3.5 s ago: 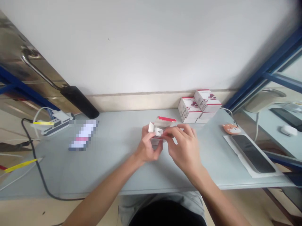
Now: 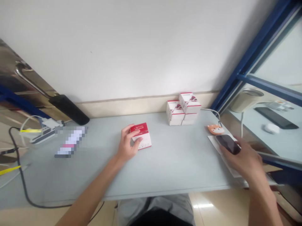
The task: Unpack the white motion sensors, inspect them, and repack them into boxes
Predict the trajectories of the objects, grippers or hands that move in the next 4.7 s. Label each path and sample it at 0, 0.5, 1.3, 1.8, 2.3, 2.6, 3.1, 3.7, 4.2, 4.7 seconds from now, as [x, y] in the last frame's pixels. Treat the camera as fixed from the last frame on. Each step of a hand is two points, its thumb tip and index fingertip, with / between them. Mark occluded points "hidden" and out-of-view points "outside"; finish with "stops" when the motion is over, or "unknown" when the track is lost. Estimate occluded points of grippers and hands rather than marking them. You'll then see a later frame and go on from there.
red and white cardboard box: [141, 136] [141, 137] [126, 124] [121, 120] stops
red and white cardboard box: [190, 103] [190, 103] [190, 103] [188, 99] [141, 120] [141, 128] [147, 135] [149, 132] [144, 134] [147, 133]
black smartphone: [230, 145] [231, 147] [237, 154] stops
left hand: [140, 137]/[139, 131] [139, 143]/[134, 128] [125, 133]/[129, 125] [127, 128]/[125, 118] unknown
right hand: [222, 145]/[233, 137] [221, 147]/[236, 140] [186, 115]/[198, 102] [183, 110]/[195, 98] [153, 113]/[141, 122] [151, 124]/[150, 116] [155, 124]/[156, 130] [159, 120]/[157, 120] [151, 134]/[146, 130] [157, 129]/[151, 128]

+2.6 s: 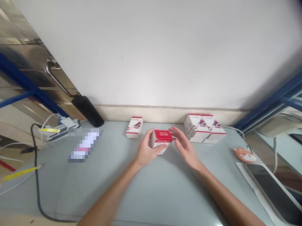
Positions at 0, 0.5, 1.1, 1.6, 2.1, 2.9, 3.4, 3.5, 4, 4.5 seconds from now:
red and white cardboard box: [161, 141] [170, 151] [173, 149] [168, 151] [170, 149] [171, 147] [173, 148] [172, 148] [174, 147] [173, 146]
white motion sensor with antenna: hidden hidden hidden hidden hidden [171, 148] [174, 148] [173, 149] [174, 144] [175, 141]
small white mounting bracket: hidden hidden hidden [169, 154] [173, 151] [209, 129] [202, 126] stops
left hand: [165, 143]/[155, 129] [173, 161]/[166, 133] [175, 161]/[179, 159] [173, 157]/[165, 157] [174, 158]/[167, 157] [175, 157]/[166, 158] [177, 158]/[169, 162] [178, 158]/[169, 161] [176, 159]/[172, 152] [170, 154]/[172, 146]
right hand: [175, 139]/[172, 129] [182, 142]/[180, 147] [187, 138]/[183, 136] [178, 154]/[173, 148] [184, 147]/[177, 145] [207, 126]/[206, 125] [186, 152]/[181, 152] [184, 153]/[180, 153] [184, 153]/[180, 151] [186, 148]/[183, 144]

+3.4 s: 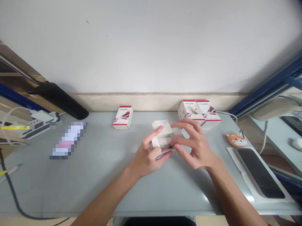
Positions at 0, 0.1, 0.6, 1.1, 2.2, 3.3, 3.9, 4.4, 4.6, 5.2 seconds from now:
red and white cardboard box: [163, 142] [162, 141] [164, 140] [162, 139] [159, 134] [160, 134] [142, 126] stops
white motion sensor with antenna: [164, 142] [163, 142] [164, 138] [165, 133] [166, 134] [174, 129] [178, 128] [165, 133] [167, 137] [171, 135]
clear plastic bag: hidden hidden hidden hidden [171, 132] [175, 128] [177, 128] [168, 131] [169, 134] [177, 128]
left hand: [168, 151]/[158, 158] [168, 151]/[158, 157] [166, 151]/[162, 145] [161, 147]/[162, 140] [158, 143]/[161, 141] [157, 144]/[161, 131] [158, 139]/[160, 128] [160, 136]/[166, 136] [162, 138]/[167, 135] [164, 141]/[169, 136]
right hand: [177, 146]/[171, 146] [175, 146]/[171, 146] [175, 147]/[171, 145] [178, 141]/[173, 138] [185, 127]/[182, 128] [185, 123]/[184, 125] [195, 117]/[193, 121] [177, 127]/[178, 129] [178, 128]/[179, 132] [187, 122]/[189, 120]

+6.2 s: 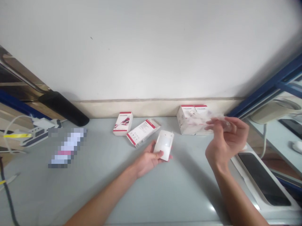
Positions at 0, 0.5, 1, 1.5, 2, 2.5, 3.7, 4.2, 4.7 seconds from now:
white motion sensor with antenna: [164, 145] [156, 139] [160, 146] [168, 155] [163, 159] [152, 165] [150, 161] stops
clear plastic bag: [208, 123] [173, 144] stops
left hand: [165, 153]/[164, 142] [150, 135]/[160, 133] [154, 142]/[166, 139] [161, 147]/[173, 151] [156, 151]/[167, 153] [148, 154]/[158, 158] [143, 154]/[155, 154] stops
right hand: [216, 121]/[225, 119] [177, 132]/[177, 119] [173, 133]/[169, 128] [213, 116]/[203, 120] [240, 110]/[225, 116] [228, 114]/[221, 119] [228, 115]/[224, 119] [227, 113]/[227, 118] [222, 113]/[223, 118]

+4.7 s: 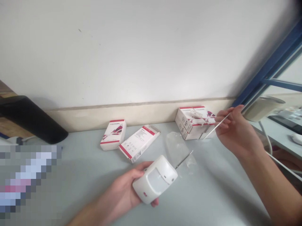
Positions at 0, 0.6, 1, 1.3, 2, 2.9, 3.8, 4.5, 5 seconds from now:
white motion sensor with antenna: [155, 180] [152, 177] [152, 179] [150, 179] [148, 176] [147, 170] [154, 177] [155, 177] [150, 177]
clear plastic bag: [181, 152] [181, 152] [181, 152] [181, 152] [181, 152] [181, 152] [169, 145] [176, 140] [168, 137]
left hand: [143, 172]/[158, 166] [143, 165]/[156, 164] [144, 165]/[155, 164] [143, 164]/[154, 163] [142, 162]/[152, 162] [142, 162]/[151, 160] [145, 170]/[160, 163] [155, 182]/[156, 160] [144, 168]/[154, 157]
right hand: [230, 104]/[231, 110] [224, 111]/[227, 117] [230, 105]/[228, 108] [221, 112]/[223, 115] [191, 128]/[193, 130] [176, 157]/[172, 142] [172, 149]/[175, 153] [172, 158]/[169, 159] [165, 171]/[160, 167]

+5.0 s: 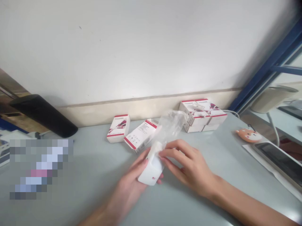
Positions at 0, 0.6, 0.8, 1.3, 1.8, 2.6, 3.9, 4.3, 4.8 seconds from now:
white motion sensor with antenna: [152, 165] [152, 160] [156, 157] [154, 155] [161, 157] [144, 150] [154, 160] [152, 156] [148, 152]
clear plastic bag: [168, 129] [158, 135] [161, 134] [155, 148] [162, 153] [146, 152] [155, 165] [154, 159] [150, 152]
left hand: [147, 157]/[156, 148] [143, 153]/[150, 145] [147, 157]/[151, 150] [151, 168]/[147, 146] [157, 171]/[157, 152] [142, 150]/[144, 143] [145, 160]/[148, 145] [144, 153]/[149, 139] [147, 155]/[138, 134]
right hand: [165, 159]/[161, 156] [165, 150]/[163, 146] [165, 153]/[160, 151] [162, 166]/[159, 158] [162, 176]/[161, 163] [164, 160]/[159, 152] [160, 169]/[155, 148] [160, 163]/[158, 140] [169, 144]/[169, 149]

